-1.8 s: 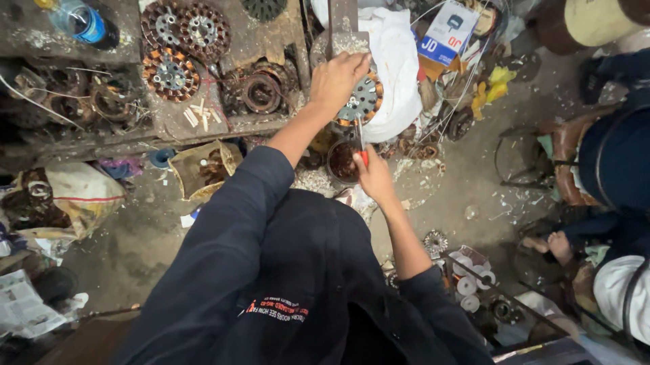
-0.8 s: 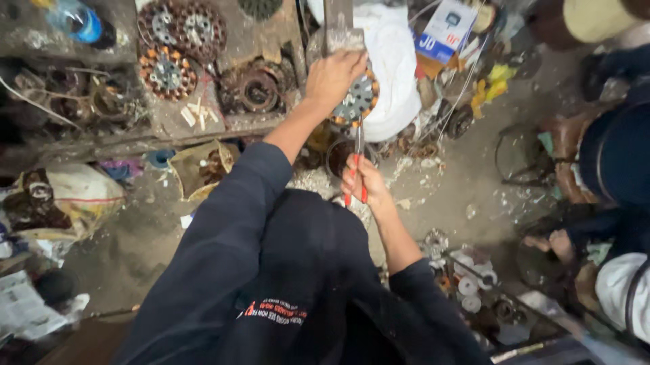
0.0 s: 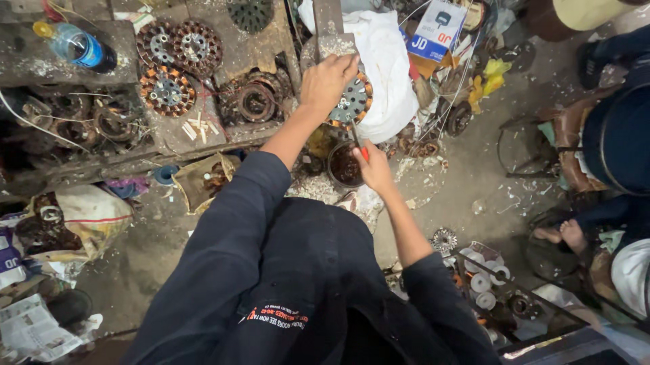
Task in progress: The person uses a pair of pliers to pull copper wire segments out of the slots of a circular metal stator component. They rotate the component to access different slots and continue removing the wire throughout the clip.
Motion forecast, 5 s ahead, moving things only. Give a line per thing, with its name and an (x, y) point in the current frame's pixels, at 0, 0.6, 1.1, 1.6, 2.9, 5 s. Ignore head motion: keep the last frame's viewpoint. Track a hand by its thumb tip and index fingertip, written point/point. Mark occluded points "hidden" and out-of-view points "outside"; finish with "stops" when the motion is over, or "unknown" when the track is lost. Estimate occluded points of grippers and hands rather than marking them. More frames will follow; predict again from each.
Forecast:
red-handled pliers: (361, 148) (359, 145) (360, 156) (352, 160) (358, 152) (361, 137)
right hand: (354, 149)/(355, 148) (355, 145)/(360, 143) (355, 152)/(357, 166) (348, 156)/(349, 168) (353, 149)/(356, 145) (359, 147)/(362, 142)

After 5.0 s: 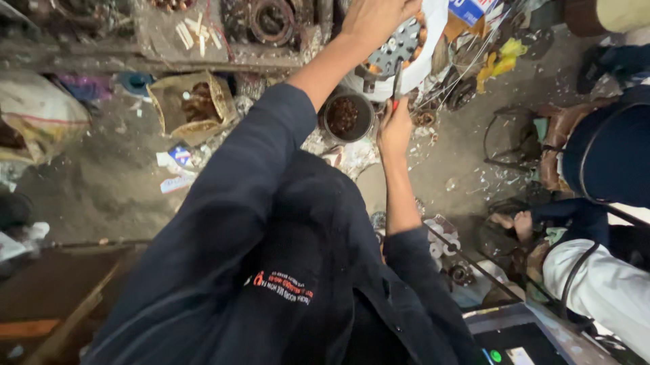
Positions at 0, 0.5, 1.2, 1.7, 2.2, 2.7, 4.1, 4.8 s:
red-handled pliers: (396, 97) (393, 123) (377, 98) (378, 97) (379, 97) (375, 103) (371, 104) (382, 105)
round metal stator with copper coils: (393, 44) (394, 39) (397, 42) (398, 36) (406, 34) (401, 40) (402, 33) (392, 36)
left hand: (419, 1)/outside outside outside outside outside outside outside outside
right hand: (391, 108)/(395, 103) (388, 122)/(390, 124) (374, 106)/(383, 99) (370, 103)/(374, 107) (369, 103)/(376, 95) (366, 105)/(375, 98) (360, 114)/(357, 114) (373, 110)/(375, 110)

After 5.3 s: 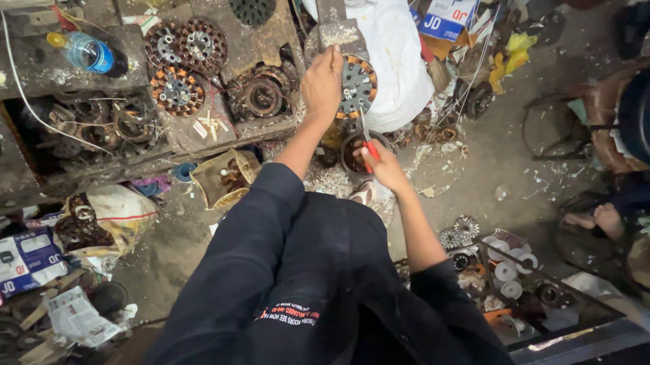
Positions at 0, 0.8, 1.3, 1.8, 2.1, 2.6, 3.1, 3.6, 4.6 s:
red-handled pliers: (369, 142) (367, 130) (366, 143) (370, 143) (365, 141) (373, 139) (376, 138) (373, 136) (381, 150)
left hand: (336, 50)/(336, 48) (384, 53)/(363, 58) (377, 55)/(358, 63) (375, 53)/(358, 62) (377, 54)/(359, 62) (371, 46)/(360, 57) (374, 51)/(357, 62) (371, 47)/(359, 60) (373, 48)/(361, 59)
right hand: (362, 149)/(359, 147) (363, 137)/(370, 136) (361, 147)/(365, 153) (367, 146)/(364, 149) (361, 144)/(364, 146) (368, 146)/(366, 150) (372, 144)/(372, 146) (368, 140)/(375, 141) (376, 156)/(374, 149)

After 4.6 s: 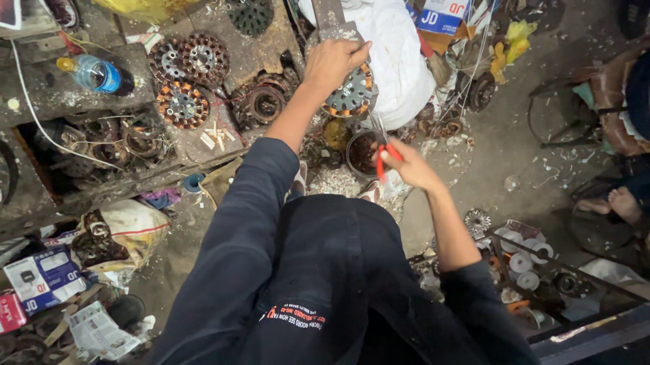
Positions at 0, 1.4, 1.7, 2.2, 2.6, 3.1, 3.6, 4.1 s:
red-handled pliers: (383, 147) (352, 136) (345, 132) (342, 130) (338, 126) (330, 123) (341, 117) (331, 127)
round metal stator with copper coils: (346, 89) (347, 85) (340, 75) (335, 68) (336, 76) (336, 67) (341, 75) (331, 73)
left hand: (369, 45)/(358, 57) (370, 42)/(356, 51) (368, 33)/(350, 41) (360, 29)/(344, 38) (355, 40)/(340, 48) (361, 32)/(346, 42) (361, 38)/(349, 47) (360, 34)/(343, 44)
right hand: (378, 153)/(376, 147) (342, 144)/(354, 136) (334, 136)/(346, 132) (331, 127)/(343, 121) (337, 137)/(346, 130) (318, 138)/(330, 125) (341, 130)/(352, 122) (324, 140)/(332, 132)

